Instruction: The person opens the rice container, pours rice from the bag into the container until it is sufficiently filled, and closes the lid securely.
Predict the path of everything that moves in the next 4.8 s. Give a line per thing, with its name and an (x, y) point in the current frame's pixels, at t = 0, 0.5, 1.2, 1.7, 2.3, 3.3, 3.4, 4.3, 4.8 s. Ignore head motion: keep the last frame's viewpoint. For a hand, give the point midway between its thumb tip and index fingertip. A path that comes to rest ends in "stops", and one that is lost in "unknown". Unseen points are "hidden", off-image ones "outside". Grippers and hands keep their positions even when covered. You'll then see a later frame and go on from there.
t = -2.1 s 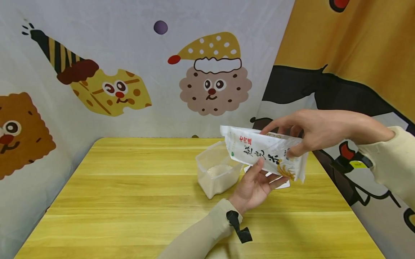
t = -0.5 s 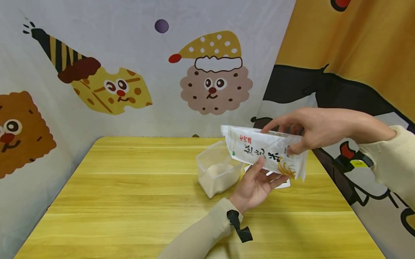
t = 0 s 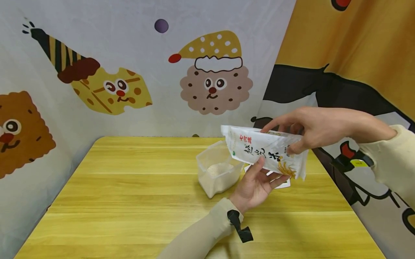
white rice bag: (266, 150) (264, 149) (263, 149) (261, 149) (260, 148) (251, 144) (251, 144) (247, 144) (247, 143)
left hand: (270, 153) (269, 153) (268, 152) (267, 152) (267, 151) (259, 149) (259, 149) (268, 155) (269, 171)
right hand: (277, 144) (277, 143) (275, 142) (274, 141) (273, 140) (274, 131) (274, 133) (268, 136) (265, 136)

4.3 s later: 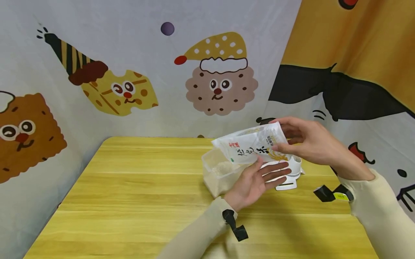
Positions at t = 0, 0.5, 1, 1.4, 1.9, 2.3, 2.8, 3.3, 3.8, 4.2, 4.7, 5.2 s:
white rice bag: (252, 145) (253, 144) (253, 142) (250, 143) (245, 145) (242, 144) (237, 140) (235, 140) (233, 137) (223, 129) (205, 119) (185, 130)
left hand: (273, 156) (274, 172) (240, 152) (234, 145) (231, 150) (228, 150) (225, 145) (221, 147) (219, 143) (211, 136) (196, 127) (176, 134)
right hand: (273, 137) (271, 136) (267, 133) (261, 134) (250, 134) (247, 132) (248, 128) (245, 133) (245, 133) (247, 139) (250, 150) (247, 157)

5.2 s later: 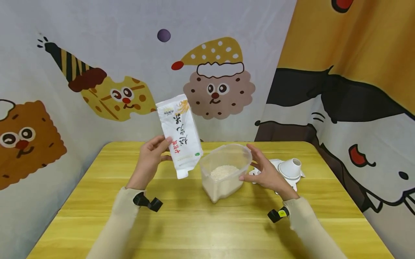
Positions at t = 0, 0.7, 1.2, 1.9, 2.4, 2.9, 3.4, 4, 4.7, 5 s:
white rice bag: (180, 135) (163, 156) (161, 173) (156, 183) stops
left hand: (173, 138) (154, 156) (153, 171) (146, 181) (146, 171) (164, 164) (181, 161) (202, 165) (212, 170) (212, 171)

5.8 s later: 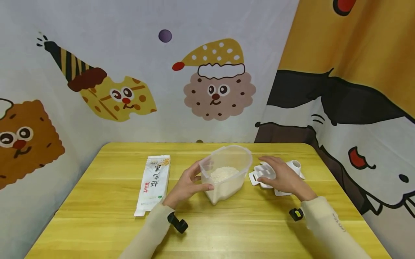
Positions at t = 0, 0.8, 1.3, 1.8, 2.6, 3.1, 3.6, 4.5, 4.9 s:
white container lid with spout: (278, 176) (277, 175) (278, 175) (282, 168) (286, 152) (277, 148) (263, 147) (240, 152) (229, 155)
right hand: (260, 170) (267, 173) (269, 172) (274, 166) (280, 151) (272, 147) (258, 148) (233, 154) (224, 157)

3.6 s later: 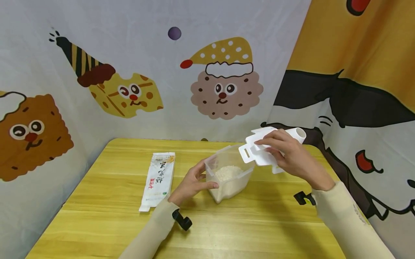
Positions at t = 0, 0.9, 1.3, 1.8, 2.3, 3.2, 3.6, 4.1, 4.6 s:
white container lid with spout: (270, 147) (247, 151) (236, 154) (230, 158) stops
right hand: (265, 148) (240, 154) (230, 156) (223, 161) stops

